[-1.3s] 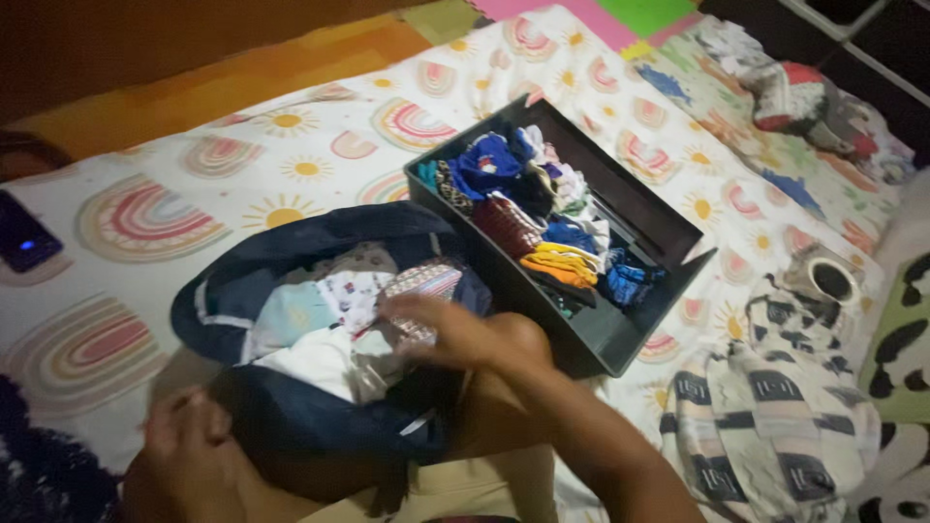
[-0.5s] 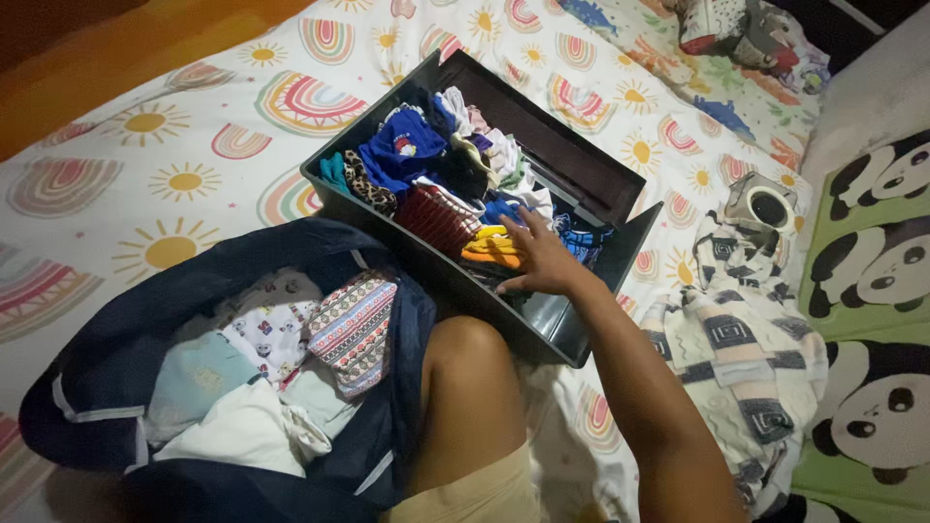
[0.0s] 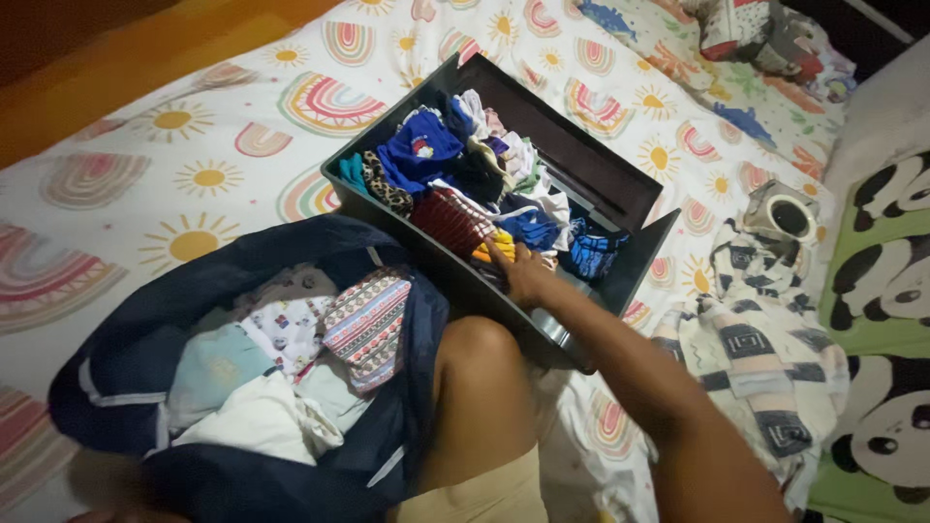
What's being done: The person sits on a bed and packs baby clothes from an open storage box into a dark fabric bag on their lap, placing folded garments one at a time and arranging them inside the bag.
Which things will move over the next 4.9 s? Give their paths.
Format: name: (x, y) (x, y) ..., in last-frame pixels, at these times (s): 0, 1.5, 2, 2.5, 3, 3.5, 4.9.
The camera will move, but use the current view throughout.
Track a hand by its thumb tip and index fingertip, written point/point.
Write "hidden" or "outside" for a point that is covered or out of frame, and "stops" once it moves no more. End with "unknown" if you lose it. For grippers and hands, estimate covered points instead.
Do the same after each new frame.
blue baby garment with white trim: (529, 227) (628, 118) (412, 116) (410, 119) (410, 119) (415, 121) (355, 384)
yellow, blue and brown striped garment: (501, 238) (588, 111) (362, 135) (375, 157) stops
mustard yellow garment: (494, 248) (549, 109) (450, 160) (393, 189) stops
orange garment: (485, 257) (555, 148) hidden hidden hidden hidden hidden
right hand: (497, 302)/(486, 239) (550, 226)/(582, 148) (396, 189)/(377, 169) (380, 229)/(371, 205) (350, 318)/(338, 296) (377, 178)/(391, 124) (308, 342)/(294, 312)

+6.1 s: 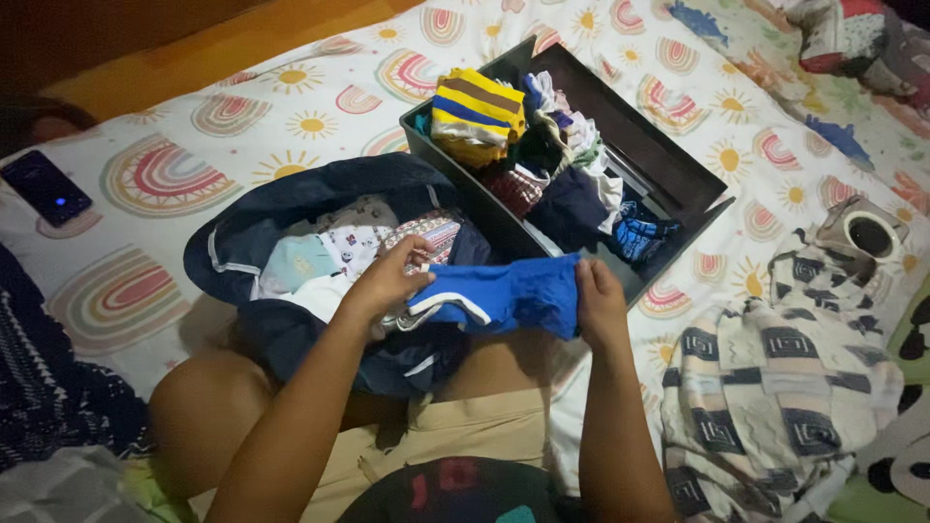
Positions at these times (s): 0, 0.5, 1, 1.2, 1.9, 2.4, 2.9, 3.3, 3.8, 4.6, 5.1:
blue baby garment with white trim: (501, 295) (436, 267) (364, 258) (370, 286) (384, 287) (369, 291) (370, 283) (370, 280) (386, 284) (405, 292) (405, 292)
yellow, blue and brown striped garment: (478, 106) (478, 106) (478, 106) (478, 106) (478, 106) (478, 106) (478, 106) (478, 106) (478, 106) (488, 92) (502, 56)
left hand: (433, 282)/(432, 255) (428, 269)/(421, 233) (348, 259)/(333, 231) (341, 283)/(319, 264) (378, 340)/(380, 324) (334, 330)/(342, 316) (328, 333)/(335, 322) (332, 311)/(330, 290) (345, 240)/(333, 202) (258, 275)/(263, 269) (267, 275)/(271, 268)
right hand: (580, 264)/(571, 278) (441, 280)/(424, 258) (385, 266)/(385, 251) (397, 284)/(394, 271) (392, 268)/(400, 246) (351, 310)/(346, 272) (363, 297)/(362, 262) (363, 291)/(366, 242) (383, 287)/(383, 243) (469, 118)/(469, 89) (530, 52)/(517, 54)

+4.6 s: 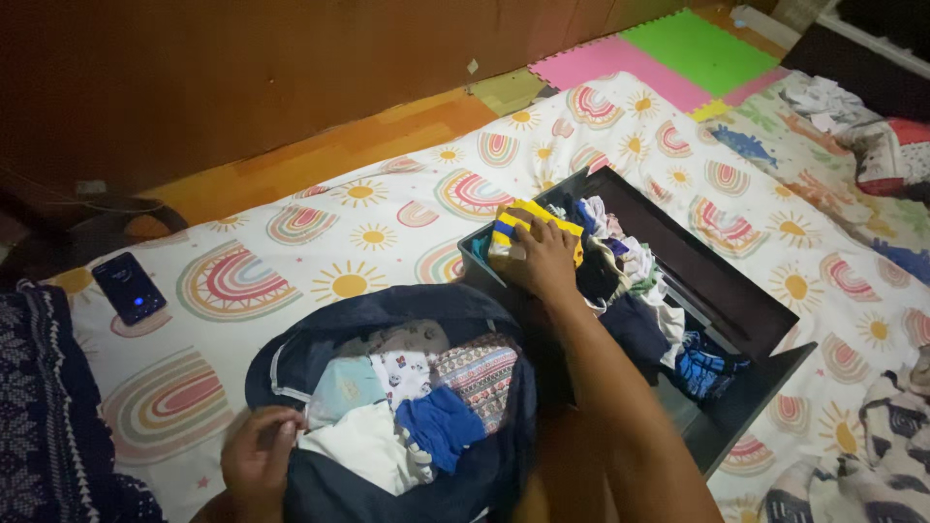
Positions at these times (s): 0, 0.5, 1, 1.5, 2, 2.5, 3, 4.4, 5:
yellow, blue and brown striped garment: (535, 232) (552, 206) (434, 317) (402, 358) (446, 388) (382, 385) (336, 383) stops
mustard yellow garment: (513, 283) (513, 283) (513, 283) (513, 283) (513, 283) (513, 283) (513, 283) (513, 283) (537, 230)
dark navy fabric bag: (392, 410) (392, 410) (392, 410) (392, 410) (413, 418) (422, 406) (408, 414) (390, 427) (393, 420)
left hand: (293, 425)/(299, 418) (302, 426)/(307, 416) (379, 356)/(405, 340) (371, 380)/(368, 350) (303, 367)/(271, 351) (271, 371)/(256, 371) (252, 368)/(234, 369) (254, 375)/(228, 368) (246, 384)/(223, 378)
right hand: (515, 253)/(516, 227) (579, 202)/(565, 202) (479, 307)/(461, 287) (431, 418)/(432, 347) (456, 389)/(446, 370) (392, 371)/(379, 367) (338, 370)/(344, 347) (465, 313)/(465, 294) (521, 266)/(519, 234)

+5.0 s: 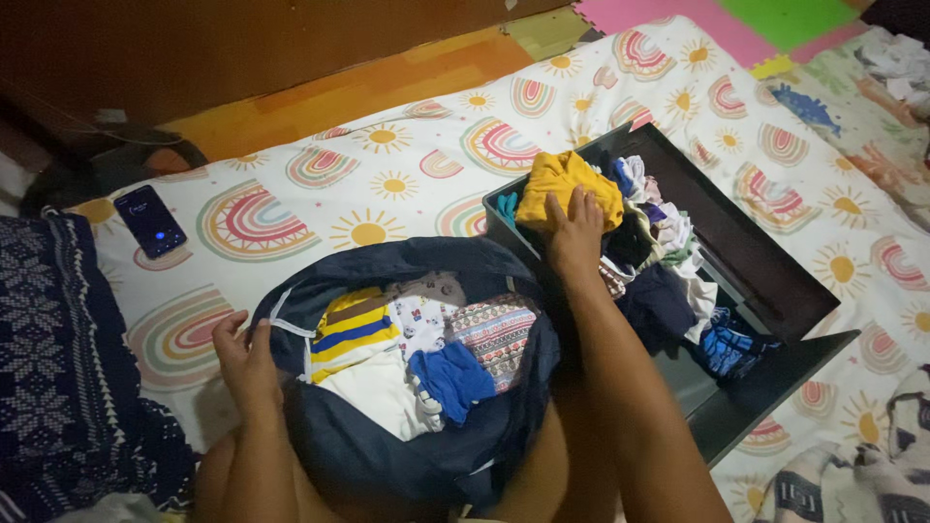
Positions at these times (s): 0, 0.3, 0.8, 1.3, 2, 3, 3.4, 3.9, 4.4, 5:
mustard yellow garment: (570, 190) (570, 197) (573, 194) (507, 328) (379, 499) (398, 352) (398, 345) (404, 340) stops
dark navy fabric bag: (407, 370) (409, 371) (410, 375) (408, 392) (408, 392) (408, 392) (408, 392) (408, 375) (413, 364) (411, 367)
left hand: (265, 323)/(243, 315) (265, 325)/(247, 317) (261, 328)/(245, 320) (279, 342)/(252, 330) (370, 452)/(379, 422) (383, 422)/(385, 410) (397, 417)/(402, 407) (479, 307)/(481, 294) (462, 321)/(459, 302) (470, 333)/(476, 306)
right hand: (548, 228)/(549, 194) (544, 227)/(547, 199) (578, 216)/(580, 190) (556, 313)/(534, 284) (442, 454)/(454, 393) (421, 295)/(419, 288) (420, 303)/(427, 296) (490, 297)/(488, 285) (476, 297)/(477, 287) (485, 298)/(484, 281)

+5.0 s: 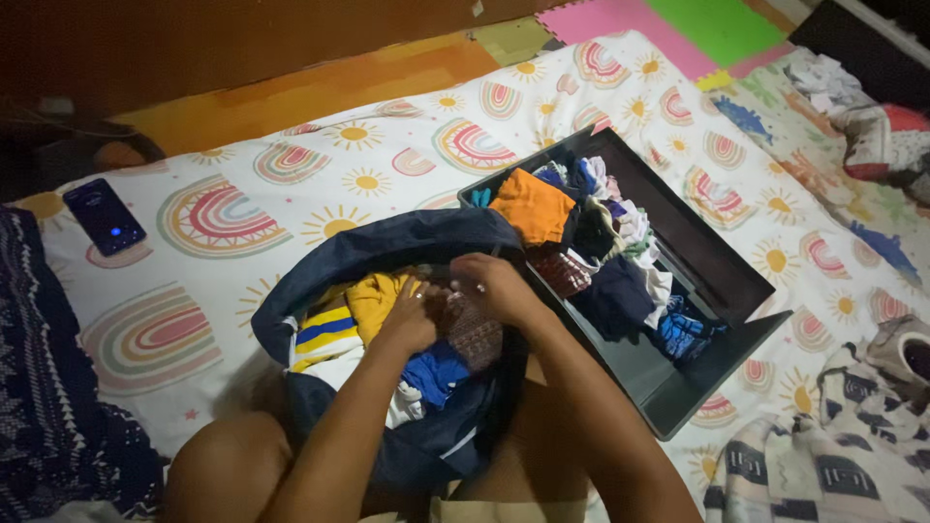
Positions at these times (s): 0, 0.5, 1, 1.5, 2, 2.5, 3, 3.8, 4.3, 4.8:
orange garment: (532, 206) (519, 207) (530, 202) (503, 239) (395, 330) (339, 361) (381, 343) (448, 266) stops
left hand: (444, 319)/(449, 293) (417, 354)/(421, 310) (390, 381)/(383, 341) (410, 331)/(378, 282) (342, 346)/(368, 319) (329, 361)/(328, 337) (378, 346)/(376, 324) (466, 295)/(472, 270) (462, 302)/(460, 287) (484, 290)/(477, 272)
right hand: (460, 282)/(459, 266) (524, 245)/(533, 204) (551, 209)/(549, 199) (547, 275)/(527, 247) (439, 345)/(436, 301) (413, 360)/(405, 316) (440, 323)/(441, 287) (475, 275)/(488, 251) (503, 239)/(505, 229) (493, 256)/(494, 244)

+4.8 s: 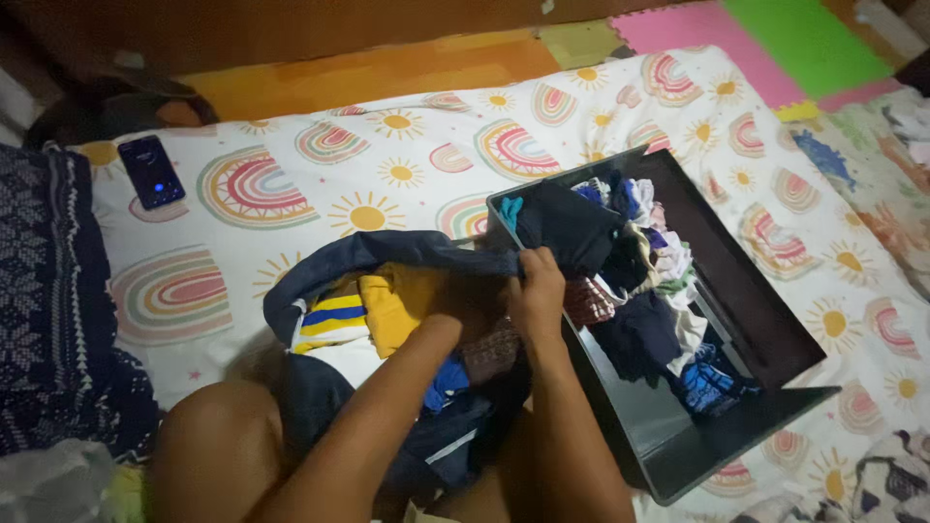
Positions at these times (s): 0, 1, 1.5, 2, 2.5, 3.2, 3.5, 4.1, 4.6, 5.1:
black folded garment: (568, 227) (568, 227) (568, 227) (570, 224) (565, 230) (566, 367) (530, 396) (509, 415) (419, 363) (356, 357)
dark navy fabric bag: (404, 356) (393, 357) (392, 349) (396, 347) (398, 346) (389, 353) (392, 363) (375, 375) (366, 385) (322, 387)
left hand: (505, 307)/(501, 286) (362, 321)/(363, 277) (346, 433)/(354, 407) (234, 315)/(237, 317) (264, 316)/(255, 308) (255, 315)/(214, 291) (274, 332)/(222, 290) (294, 376)/(272, 351) (242, 415)/(266, 412) (171, 460)/(223, 430)
right hand: (519, 275)/(523, 262) (487, 274)/(499, 224) (456, 395)/(459, 363) (589, 258)/(608, 245) (590, 238)/(612, 230) (591, 376)/(616, 360) (539, 407)/(556, 393) (521, 422)/(541, 404) (408, 367)/(435, 336) (360, 359)/(376, 335)

